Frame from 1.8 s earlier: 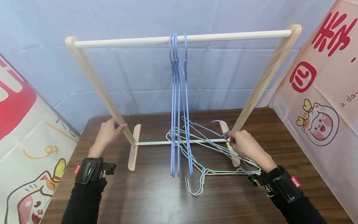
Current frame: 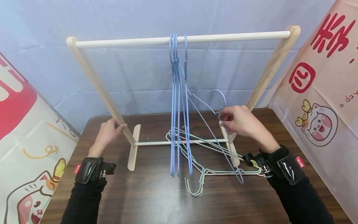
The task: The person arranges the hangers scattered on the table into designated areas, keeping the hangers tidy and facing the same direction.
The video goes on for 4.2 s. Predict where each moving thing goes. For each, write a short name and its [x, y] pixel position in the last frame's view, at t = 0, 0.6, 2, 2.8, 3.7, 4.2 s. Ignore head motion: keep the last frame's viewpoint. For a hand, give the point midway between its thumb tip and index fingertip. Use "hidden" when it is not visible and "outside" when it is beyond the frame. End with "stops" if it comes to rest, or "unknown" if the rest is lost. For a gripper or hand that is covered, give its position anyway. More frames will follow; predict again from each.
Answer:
blue hanger: [217, 130] [216, 115] [206, 96] [196, 103] [192, 109] [190, 110]
right hand: [225, 122] [227, 105] [215, 84] [202, 87] [199, 86] [198, 85]

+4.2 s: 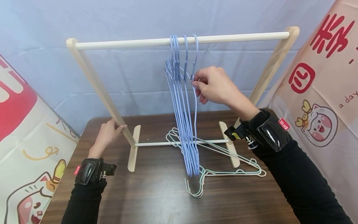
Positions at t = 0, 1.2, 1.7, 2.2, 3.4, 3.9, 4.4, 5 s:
right hand: [198, 86] [195, 85] [195, 86] [199, 89] [204, 130] [207, 147] [212, 165] [213, 171]

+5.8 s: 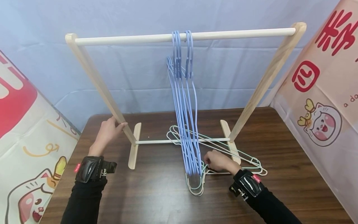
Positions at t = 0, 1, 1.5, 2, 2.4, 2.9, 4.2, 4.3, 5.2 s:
mint green hanger: [214, 152] [218, 147] [219, 146] [221, 143] [220, 141] [221, 139] [221, 138] [221, 138] [221, 134]
right hand: [215, 165] [214, 157] [215, 154] [217, 148] [216, 143] [220, 137] [228, 132] [228, 132] [228, 126]

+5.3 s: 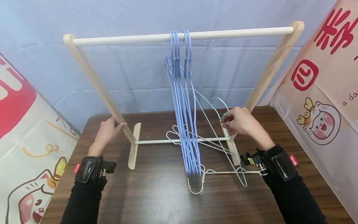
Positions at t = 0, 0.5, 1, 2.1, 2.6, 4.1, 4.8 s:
mint green hanger: [220, 133] [219, 127] [217, 118] [215, 92] [204, 89] [196, 103] [196, 108]
right hand: [227, 125] [226, 119] [223, 111] [218, 81] [208, 79] [200, 83] [204, 86]

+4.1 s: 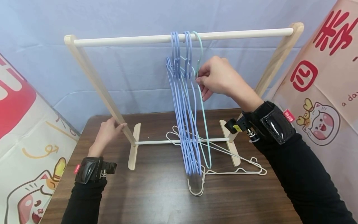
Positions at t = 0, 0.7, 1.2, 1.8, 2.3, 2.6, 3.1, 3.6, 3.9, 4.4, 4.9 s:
right hand: [200, 84] [204, 87] [209, 97] [212, 118] [214, 137] [215, 145] [217, 161] [217, 171] [216, 172] [218, 170] [218, 169]

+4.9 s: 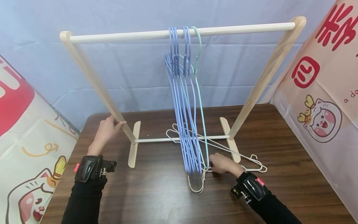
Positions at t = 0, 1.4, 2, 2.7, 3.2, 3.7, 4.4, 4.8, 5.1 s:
beige hanger: [214, 152] [218, 144] [218, 141] [222, 139] [225, 139] [226, 139] [227, 134] [225, 126] [223, 121]
right hand: [218, 167] [226, 146] [229, 138] [232, 132] [232, 131] [231, 129] [231, 122] [231, 116] [227, 110]

